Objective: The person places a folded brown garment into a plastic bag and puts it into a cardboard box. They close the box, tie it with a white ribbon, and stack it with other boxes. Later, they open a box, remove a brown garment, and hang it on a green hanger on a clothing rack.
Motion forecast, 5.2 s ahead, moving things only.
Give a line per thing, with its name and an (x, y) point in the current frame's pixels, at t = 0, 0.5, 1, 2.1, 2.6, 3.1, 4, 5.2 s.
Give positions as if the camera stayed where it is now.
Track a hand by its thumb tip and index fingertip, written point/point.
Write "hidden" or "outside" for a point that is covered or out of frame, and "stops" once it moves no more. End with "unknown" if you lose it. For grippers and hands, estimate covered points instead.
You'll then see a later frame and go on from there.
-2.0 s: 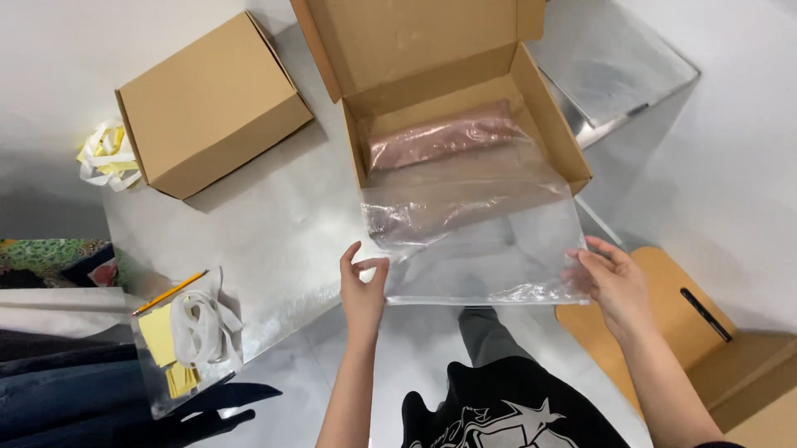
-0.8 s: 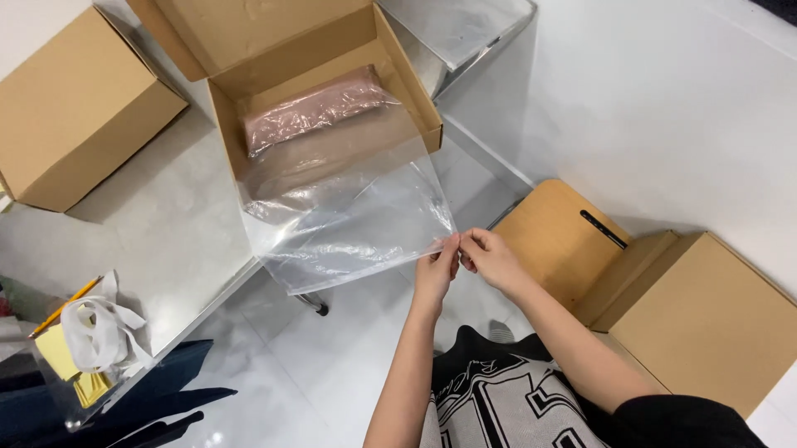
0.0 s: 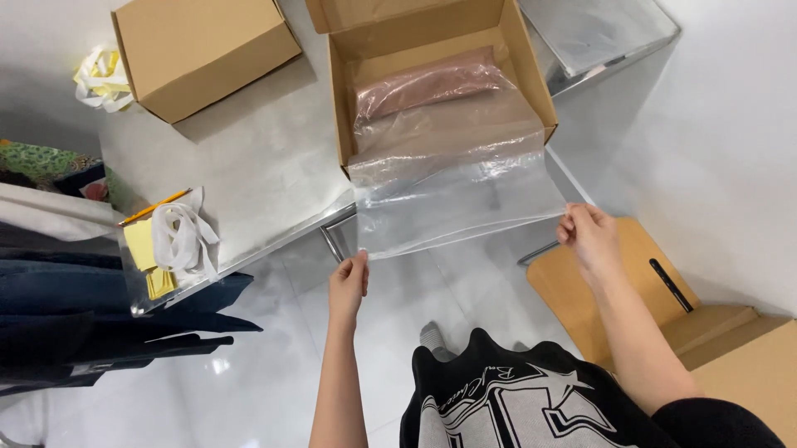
clear plastic zip bag: (451, 162) (455, 171) (461, 164) (449, 125) (469, 111) (469, 133) (482, 118) (488, 59)
brown shirt: (426, 85) (426, 85) (426, 85) (426, 85) (426, 85) (426, 60) (414, 61) (386, 33)
left hand: (365, 251)/(369, 278) (494, 233)/(471, 216) (414, 240)/(407, 225) (353, 146)/(367, 46) (350, 120)/(379, 40) (369, 31)/outside (368, 64)/(344, 43) outside
right hand: (567, 209)/(569, 218) (581, 202)/(580, 211) (591, 207)/(588, 222) (444, 167)/(453, 179) (441, 97)/(431, 73) (438, 66)/(424, 47) (424, 77)/(412, 45) (396, 13)/(374, 8)

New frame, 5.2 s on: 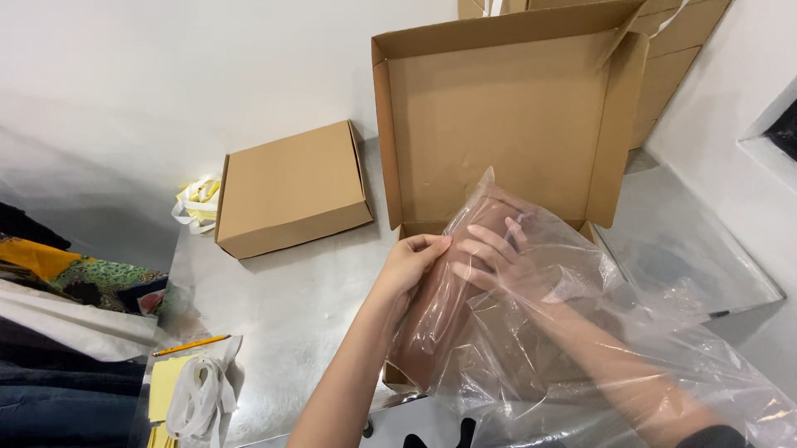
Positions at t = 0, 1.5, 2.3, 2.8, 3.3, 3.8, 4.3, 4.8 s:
clear plastic zip bag: (560, 330) (446, 289) stops
brown shirt: (455, 286) (660, 317) outside outside outside outside outside outside
left hand: (460, 241)/(460, 243) (344, 275)/(322, 261) outside outside outside outside outside outside
right hand: (469, 272)/(448, 266) (647, 323)/(647, 316) outside outside outside outside outside outside

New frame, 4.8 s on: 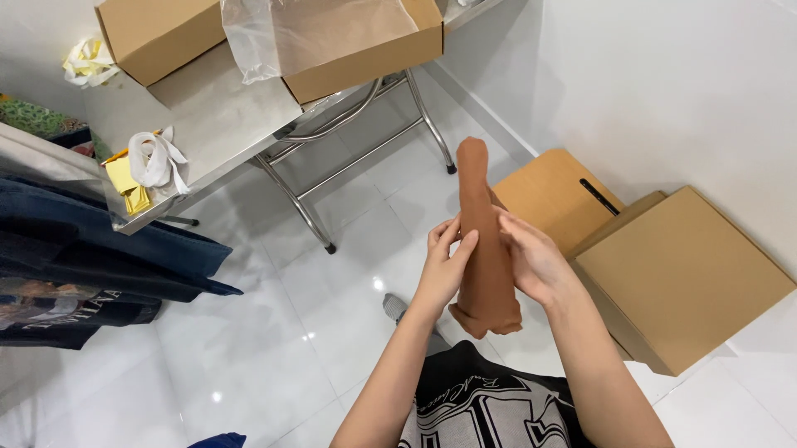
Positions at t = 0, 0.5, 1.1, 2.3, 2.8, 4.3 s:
brown shirt: (483, 243) (463, 229) (481, 234) (265, 258) (104, 281) outside
left hand: (477, 234)/(463, 212) (481, 217)/(454, 200) (478, 227)/(457, 205) (233, 260)/(241, 258) outside outside
right hand: (503, 210)/(487, 206) (484, 211)/(485, 203) (475, 219)/(484, 198) (280, 232)/(281, 227) (105, 208)/(104, 196) outside

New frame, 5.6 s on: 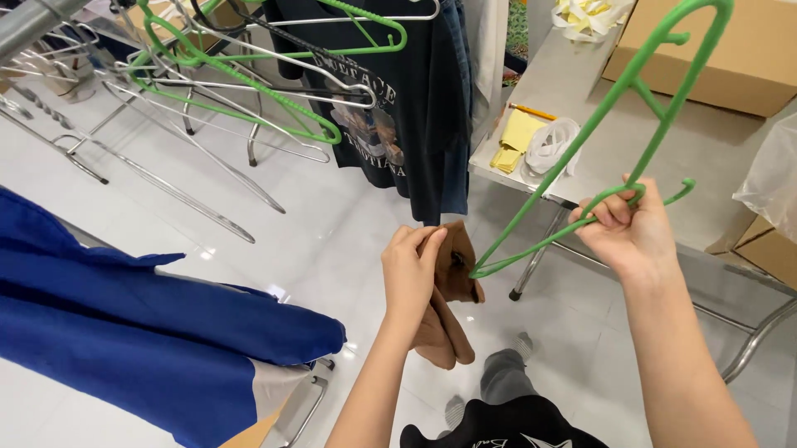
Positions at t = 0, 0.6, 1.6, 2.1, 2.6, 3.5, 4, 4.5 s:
brown shirt: (446, 299) (427, 313) (451, 275) (457, 278) (472, 276) (528, 265) (506, 285) (499, 288)
green plastic hanger: (610, 156) (542, 212) (496, 206) (505, 203) (532, 203) (518, 211) (511, 220) (499, 229)
left hand: (441, 230)/(439, 232) (444, 249)/(444, 246) (383, 232)/(390, 233) (358, 235)/(373, 240) (366, 236)/(379, 246) (383, 266)/(395, 238) (350, 261)/(369, 252) (421, 253)/(420, 247)
right hand: (627, 178)/(634, 202) (523, 183)/(536, 203) (542, 194)/(550, 207) (560, 166)/(562, 181) (551, 164)/(549, 185) (511, 176)/(520, 182) (512, 189)/(524, 205) (490, 206)/(498, 216)

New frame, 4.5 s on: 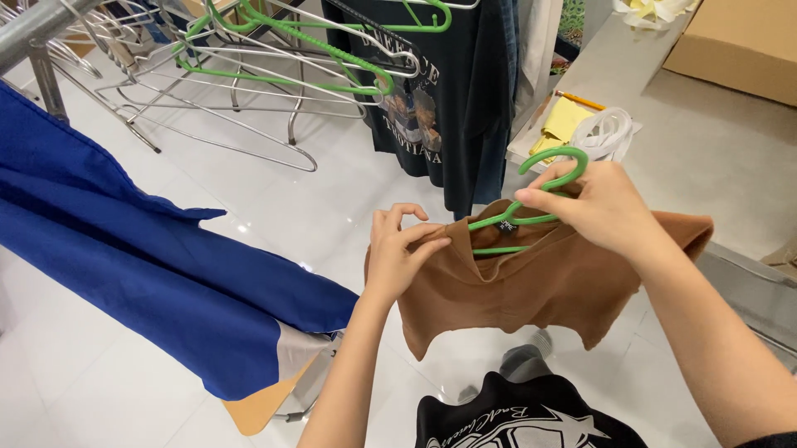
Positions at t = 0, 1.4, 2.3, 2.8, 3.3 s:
brown shirt: (523, 280) (500, 262) (528, 177) (490, 79) (428, 48)
green plastic hanger: (529, 218) (496, 193) (519, 52) outside outside
left hand: (445, 238)/(445, 232) (414, 225)/(413, 230) (447, 177)/(448, 161) (453, 95)/(462, 86) (438, 91)/(442, 82)
right hand: (522, 194)/(529, 205) (587, 203)/(581, 206) (589, 113)/(586, 116) outside outside

